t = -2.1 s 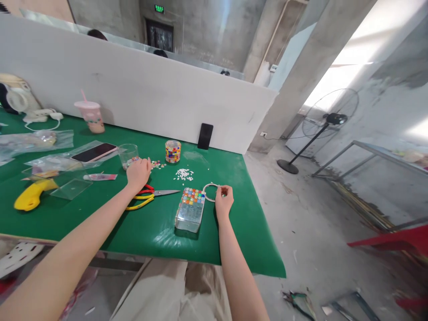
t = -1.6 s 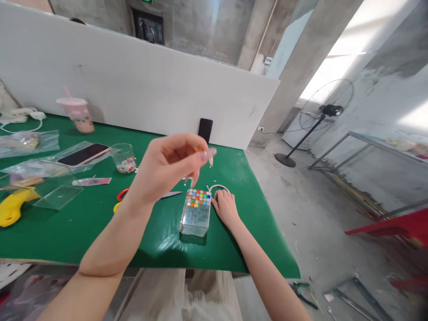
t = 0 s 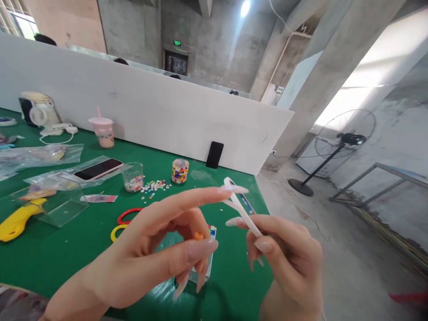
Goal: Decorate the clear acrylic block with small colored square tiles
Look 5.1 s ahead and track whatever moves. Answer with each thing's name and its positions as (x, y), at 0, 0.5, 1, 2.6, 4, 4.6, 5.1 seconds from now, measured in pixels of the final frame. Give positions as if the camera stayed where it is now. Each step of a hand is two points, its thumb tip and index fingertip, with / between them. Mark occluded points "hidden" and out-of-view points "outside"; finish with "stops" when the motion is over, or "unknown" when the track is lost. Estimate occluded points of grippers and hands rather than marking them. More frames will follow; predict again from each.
white double-sided tape roll: (243, 209) (244, 230) (245, 224) hidden (240, 223) (228, 218) (223, 214)
small orange square tile: (198, 236) (203, 207) (213, 207) (208, 201) hidden hidden (113, 138)
left hand: (215, 236)/(228, 186) (218, 222)/(217, 205) (226, 226)/(229, 207) (210, 191)/(218, 197) (218, 202)/(211, 210) (209, 193)/(216, 170) (130, 134)/(128, 125)
right hand: (255, 239)/(238, 229) (278, 250)/(244, 249) (264, 235)/(243, 233) unknown

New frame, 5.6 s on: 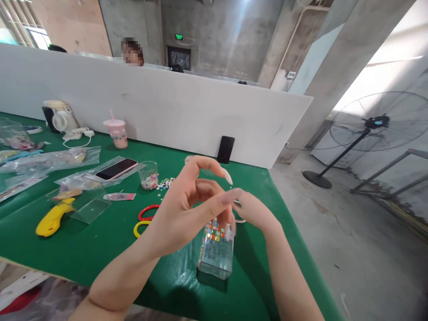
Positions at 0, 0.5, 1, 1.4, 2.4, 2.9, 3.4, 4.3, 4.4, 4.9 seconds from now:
small orange square tile: hidden hidden hidden hidden (258, 202) (251, 204) (252, 209) (245, 223) (245, 224) (249, 227)
left hand: (236, 191)/(226, 180) (257, 201)/(243, 169) (265, 206)/(252, 179) (244, 196)/(236, 191) (250, 218)/(258, 217) (237, 216)/(244, 226) (237, 222)/(243, 225) (228, 232)/(226, 248) (228, 230)/(225, 247) (229, 237)/(217, 246)

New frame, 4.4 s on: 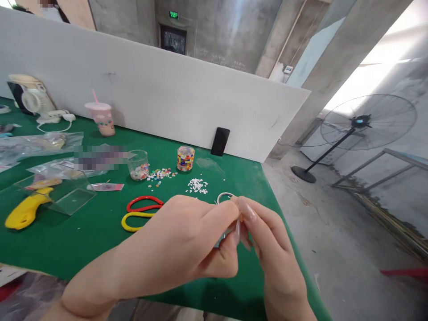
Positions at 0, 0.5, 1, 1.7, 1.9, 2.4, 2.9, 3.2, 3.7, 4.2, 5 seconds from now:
small orange square tile: (241, 217) (244, 220) (237, 225) (241, 219) (240, 224) (232, 226) (234, 227) (241, 231) (257, 235) hidden hidden
left hand: (222, 223)/(219, 242) (222, 230)/(210, 240) (219, 226)/(209, 242) (211, 226)/(207, 238) (211, 234)/(202, 245) (207, 225)/(200, 239) (204, 227)/(198, 240) (207, 223)/(201, 240) (198, 185)/(190, 192) (195, 186)/(192, 185) (199, 184)/(197, 182)
right hand: (242, 207)/(237, 240) (251, 213)/(231, 231) (248, 230)/(236, 251) (245, 213)/(237, 242) (244, 215)/(234, 248) (234, 220)/(228, 248) (237, 225)/(233, 250) (241, 222)/(251, 252) (248, 220)/(260, 252) (220, 204)/(245, 221) unknown

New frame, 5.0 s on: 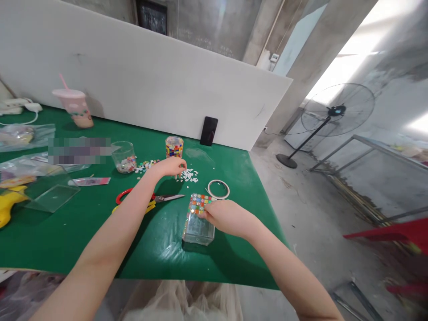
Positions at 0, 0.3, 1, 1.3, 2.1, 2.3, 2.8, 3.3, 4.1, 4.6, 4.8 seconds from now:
left hand: (189, 172)/(186, 171) (194, 173)/(190, 173) (193, 173)/(193, 176) (207, 184)/(204, 183) (209, 214)/(214, 188) (208, 215)/(214, 189) (203, 191)/(208, 185) (182, 170)/(181, 170) (189, 181)/(187, 183) (184, 177)/(187, 171) (185, 179)/(188, 174)

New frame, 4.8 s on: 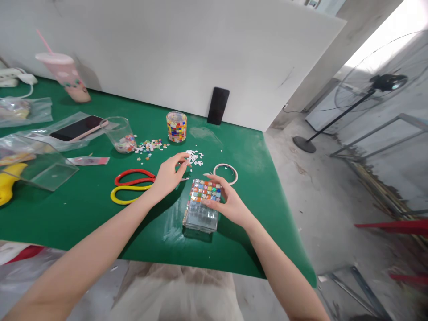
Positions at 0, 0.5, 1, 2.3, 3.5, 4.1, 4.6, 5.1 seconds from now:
left hand: (186, 163)/(190, 158) (197, 170)/(201, 165) (214, 211)/(217, 177) (203, 182)/(216, 178) (189, 182)/(186, 176) (191, 169)/(189, 168) (194, 161)/(192, 161) (155, 156)/(144, 156)
right hand: (202, 202)/(206, 176) (205, 198)/(205, 180) (228, 178)/(215, 195) (235, 183)/(219, 198) (226, 176)/(227, 173) (226, 176)/(227, 174) (226, 176)/(227, 173) (220, 182)/(224, 177)

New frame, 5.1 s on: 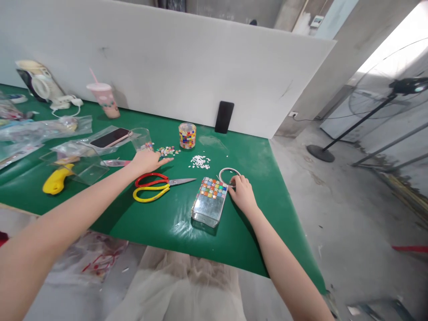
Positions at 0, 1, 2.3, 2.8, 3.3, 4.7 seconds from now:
white double-sided tape roll: (229, 177) (234, 176) (248, 145) (241, 147) (239, 148) (238, 153)
small pale square tile: hidden hidden (201, 120) (214, 129) (217, 129) (223, 142)
left hand: (169, 159)/(160, 159) (169, 148)/(165, 151) (208, 117)/(205, 125) (214, 121)/(220, 131) (219, 123)/(223, 133) (225, 138)/(233, 144)
right hand: (226, 184)/(229, 179) (228, 180)/(230, 176) (257, 159)/(251, 155) (250, 156)/(245, 157) (249, 155)/(243, 156) (246, 155)/(244, 167)

